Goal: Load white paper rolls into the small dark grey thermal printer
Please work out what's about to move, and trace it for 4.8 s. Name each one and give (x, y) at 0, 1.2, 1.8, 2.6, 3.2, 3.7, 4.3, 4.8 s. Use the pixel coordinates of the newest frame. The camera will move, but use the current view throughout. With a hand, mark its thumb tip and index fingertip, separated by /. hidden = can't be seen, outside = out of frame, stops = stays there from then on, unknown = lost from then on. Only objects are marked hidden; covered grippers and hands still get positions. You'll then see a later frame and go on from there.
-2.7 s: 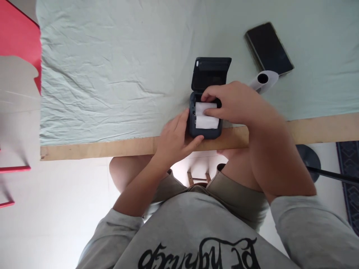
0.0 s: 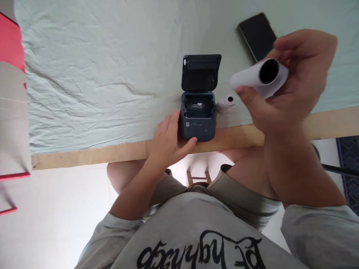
white paper roll with wide black core: (258, 77) (200, 102) (193, 103) (195, 112) (200, 119) (200, 127) stops
left hand: (194, 137)/(183, 110) (193, 115)/(188, 95) (188, 112)/(183, 96) (189, 111)/(187, 97) (196, 125)/(186, 97) (194, 125)/(185, 97) (194, 109)/(188, 97) (202, 137)/(184, 103)
right hand: (238, 93)/(265, 49) (204, 108)/(196, 100) (199, 104)/(195, 109) (197, 118)/(196, 129) (210, 97)/(209, 59) (216, 92)/(210, 83) (201, 110)/(202, 89) (200, 109)/(201, 95)

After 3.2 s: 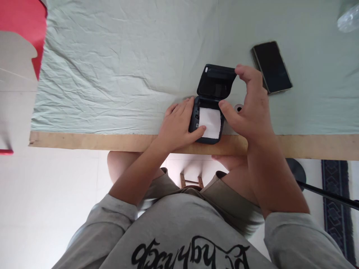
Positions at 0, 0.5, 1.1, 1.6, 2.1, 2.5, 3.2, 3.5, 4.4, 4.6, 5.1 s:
white paper roll with narrow core: (238, 109) (238, 109) (238, 109) (238, 109) (238, 109) (238, 109) (238, 109) (238, 109) (236, 108) (235, 109) (246, 96)
white paper roll with wide black core: (210, 122) (208, 129) stops
left hand: (205, 127)/(199, 100) (202, 127)/(197, 100) (205, 112)/(201, 100) (207, 139)/(196, 105) (205, 147)/(193, 107) (205, 147)/(193, 106) (204, 146)/(194, 108) stops
right hand: (223, 103)/(228, 71) (230, 100)/(225, 91) (211, 114)/(214, 95) (210, 113)/(212, 100) (214, 108)/(216, 95) (216, 108)/(218, 92) (216, 107)/(217, 92) (217, 109)/(219, 90) (230, 116)/(225, 106) (227, 113)/(224, 109) (237, 104)/(244, 85)

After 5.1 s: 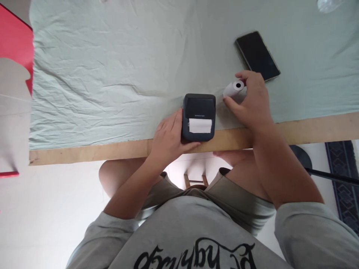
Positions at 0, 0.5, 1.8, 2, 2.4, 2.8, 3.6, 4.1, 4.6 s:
white paper roll with wide black core: (200, 126) (200, 126) (200, 126) (200, 126) (200, 126) (200, 126) (199, 116) (201, 111) hidden
left hand: (199, 143)/(184, 108) (199, 144)/(183, 108) (200, 144)/(186, 108) (200, 143)/(185, 107) (200, 143)/(183, 108) (198, 137)/(184, 110) stops
right hand: (227, 99)/(231, 79) (213, 116)/(211, 95) (215, 129)/(208, 93) (214, 129)/(206, 96) (211, 116)/(208, 99) (216, 93)/(213, 93) (199, 112)/(196, 106) (205, 111)/(202, 94) unknown

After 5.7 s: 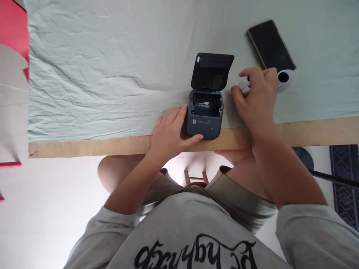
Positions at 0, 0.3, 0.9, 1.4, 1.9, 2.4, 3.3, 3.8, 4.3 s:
white paper roll with narrow core: (243, 87) (238, 96) (237, 92) (210, 95) (207, 102) (206, 107) (205, 118) (204, 125) (205, 124)
left hand: (201, 135)/(187, 107) (201, 134)/(187, 107) (200, 134)/(188, 107) (201, 135)/(188, 106) (202, 135)/(187, 107) (195, 114)/(189, 96) (197, 126)/(188, 83) (196, 126)/(190, 84) (198, 110)/(198, 89)
right hand: (233, 90)/(237, 78) (230, 104)/(232, 83) (228, 103)/(239, 79) (207, 102)/(205, 97) (211, 105)/(206, 104) (209, 108)/(208, 113) (218, 103)/(232, 70) (218, 101)/(218, 85) (208, 109)/(207, 94)

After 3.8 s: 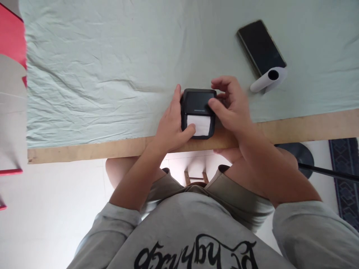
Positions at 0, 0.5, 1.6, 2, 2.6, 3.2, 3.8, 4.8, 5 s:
left hand: (191, 126)/(183, 86) (191, 110)/(191, 90) (199, 139)/(186, 104) (198, 141)/(185, 107) stops
right hand: (210, 100)/(210, 85) (201, 109)/(199, 95) (203, 107)/(200, 93) (207, 96)/(205, 94) (215, 84)/(212, 98) (204, 101)/(217, 102) (209, 100)/(219, 101) (215, 88)/(209, 95) (217, 87)/(208, 95)

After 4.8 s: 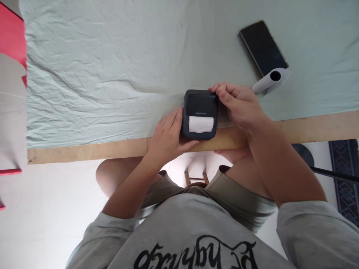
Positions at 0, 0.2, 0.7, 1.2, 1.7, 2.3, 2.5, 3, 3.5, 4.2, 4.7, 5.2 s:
left hand: (198, 140)/(186, 108) (198, 140)/(185, 107) (198, 140)/(185, 108) (198, 141)/(185, 107) (200, 142)/(185, 107) (201, 144)/(188, 106) (201, 143)/(189, 106) (136, 106)/(153, 100) (137, 106)/(152, 92) (174, 118)/(170, 119) (179, 122)/(171, 117) (180, 120)/(173, 116)
right hand: (218, 88)/(211, 96) (219, 87)/(210, 96) (220, 86)/(221, 100) (223, 94)/(222, 98) (213, 112)/(209, 97) (210, 121)/(209, 85) (212, 121)/(210, 83) (215, 118)/(208, 90) (209, 117)/(206, 92) (348, 154)/(245, 128) unknown

